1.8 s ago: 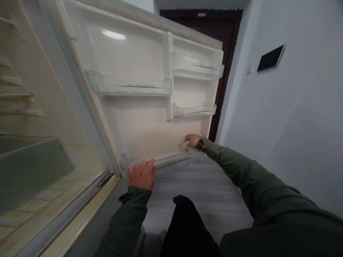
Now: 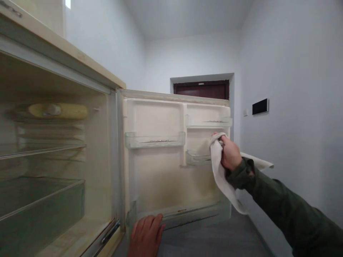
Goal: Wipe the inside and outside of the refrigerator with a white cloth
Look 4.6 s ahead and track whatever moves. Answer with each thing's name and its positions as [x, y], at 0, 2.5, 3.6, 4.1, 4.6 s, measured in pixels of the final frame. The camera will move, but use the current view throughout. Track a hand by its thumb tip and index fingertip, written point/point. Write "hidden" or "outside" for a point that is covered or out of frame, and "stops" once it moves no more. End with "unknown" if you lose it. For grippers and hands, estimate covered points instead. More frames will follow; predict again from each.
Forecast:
white cloth: [220, 166] hidden outside [112, 241] outside
large white refrigerator door: [177, 158] hidden outside outside outside

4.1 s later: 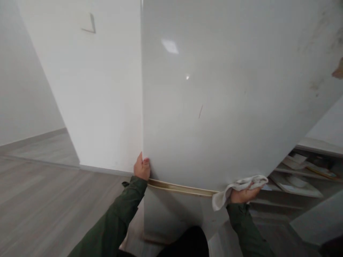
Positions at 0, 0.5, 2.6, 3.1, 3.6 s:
white cloth: [236, 189] [198, 199] hidden [150, 201] outside
large white refrigerator door: [220, 89] [201, 137] stops
small white freezer door: [180, 214] [180, 214] [180, 214] [180, 214] outside
left hand: [147, 156]/[147, 152] [145, 181]/[146, 179] unknown
right hand: [247, 185]/[263, 184] [204, 194]/[219, 190] unknown

